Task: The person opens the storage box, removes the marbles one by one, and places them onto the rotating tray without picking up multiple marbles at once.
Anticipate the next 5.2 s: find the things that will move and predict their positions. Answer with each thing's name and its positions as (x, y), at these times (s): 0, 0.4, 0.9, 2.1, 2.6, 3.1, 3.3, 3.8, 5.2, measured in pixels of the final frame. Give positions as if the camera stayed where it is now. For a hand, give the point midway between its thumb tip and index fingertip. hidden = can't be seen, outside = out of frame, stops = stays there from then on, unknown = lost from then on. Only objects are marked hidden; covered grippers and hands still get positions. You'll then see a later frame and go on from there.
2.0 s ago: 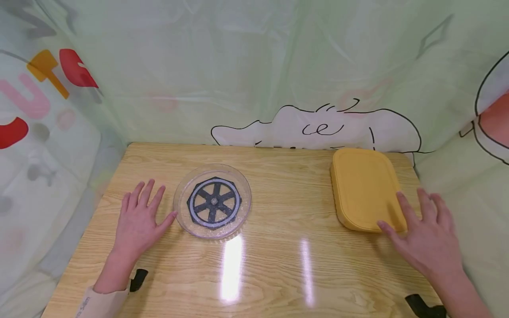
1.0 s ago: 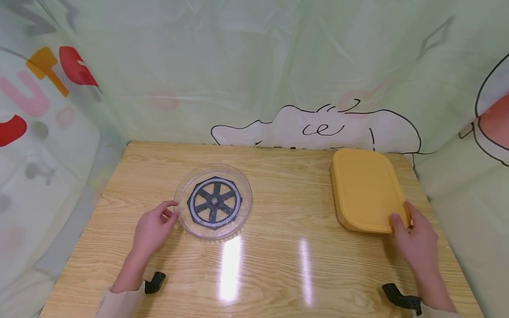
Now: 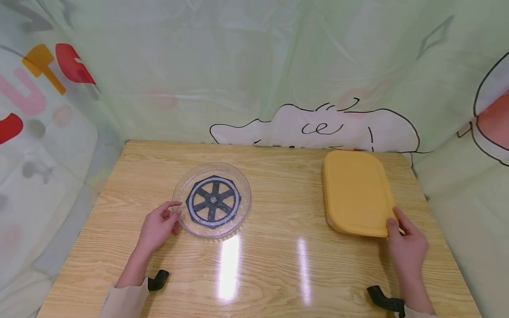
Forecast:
yellow storage box: (332, 221) (323, 223) (308, 222) (317, 192) stops
yellow box lid: (358, 193) (349, 193) (333, 192) (319, 188) (320, 189) (318, 189) (318, 189) (318, 189) (335, 177)
right hand: (404, 211) (394, 212) (377, 209) (323, 213) (305, 218) (303, 216) (302, 217) (304, 218) (350, 198)

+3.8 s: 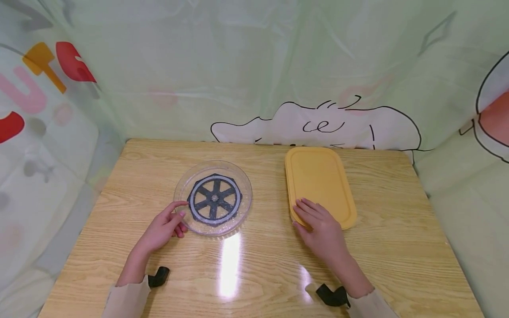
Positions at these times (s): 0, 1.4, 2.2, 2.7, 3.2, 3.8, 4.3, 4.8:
yellow box lid: (319, 187) (337, 175) (376, 167) (383, 181) (384, 186) (378, 196) stops
right hand: (305, 216) (352, 196) (427, 184) (439, 194) (435, 203) (425, 220) stops

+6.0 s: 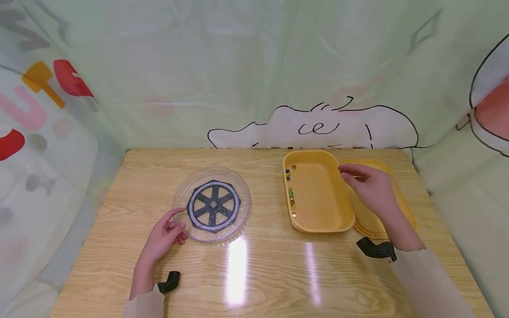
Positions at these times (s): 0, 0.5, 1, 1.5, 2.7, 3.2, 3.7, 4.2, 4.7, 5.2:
clear amber marble: (294, 167) (294, 167) (294, 167) (293, 166) (294, 168) (300, 163) (296, 161) (275, 172) (253, 184) (236, 192)
right hand: (352, 170) (322, 163) (310, 161) (304, 166) (305, 170) (310, 163) (307, 160) (287, 172) (266, 183) (248, 192)

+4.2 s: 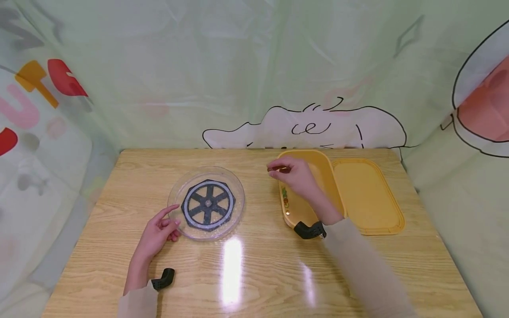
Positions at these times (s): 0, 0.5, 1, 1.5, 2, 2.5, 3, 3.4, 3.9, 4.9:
clear amber marble: (269, 170) (248, 183) (231, 190) (214, 195) (210, 195) (204, 193) (204, 194) (204, 193) hidden hidden
right hand: (280, 171) (260, 181) (242, 190) (226, 196) (221, 196) (215, 193) (215, 193) (216, 193) (218, 191) (265, 158)

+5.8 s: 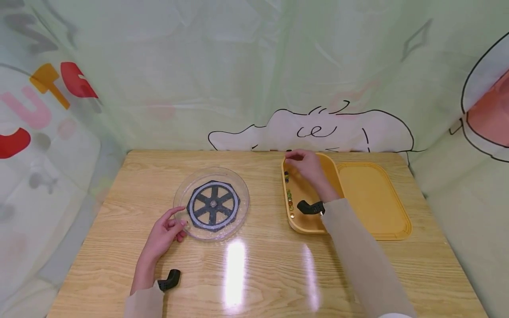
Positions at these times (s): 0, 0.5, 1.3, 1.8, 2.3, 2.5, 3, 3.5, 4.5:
blue marble: (286, 173) (286, 173) (285, 173) (285, 173) (285, 172) (288, 168) (291, 161) (284, 157) (229, 196)
right hand: (297, 159) (297, 167) (296, 172) (295, 173) (296, 173) (297, 169) (301, 162) (293, 158) (240, 196)

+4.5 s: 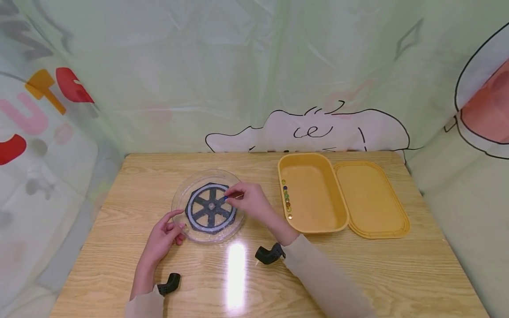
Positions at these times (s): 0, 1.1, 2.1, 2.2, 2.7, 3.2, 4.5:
blue marble: (226, 198) (184, 209) stops
right hand: (238, 198) (221, 213) (275, 169) (282, 166) (293, 170) (293, 178) (294, 175)

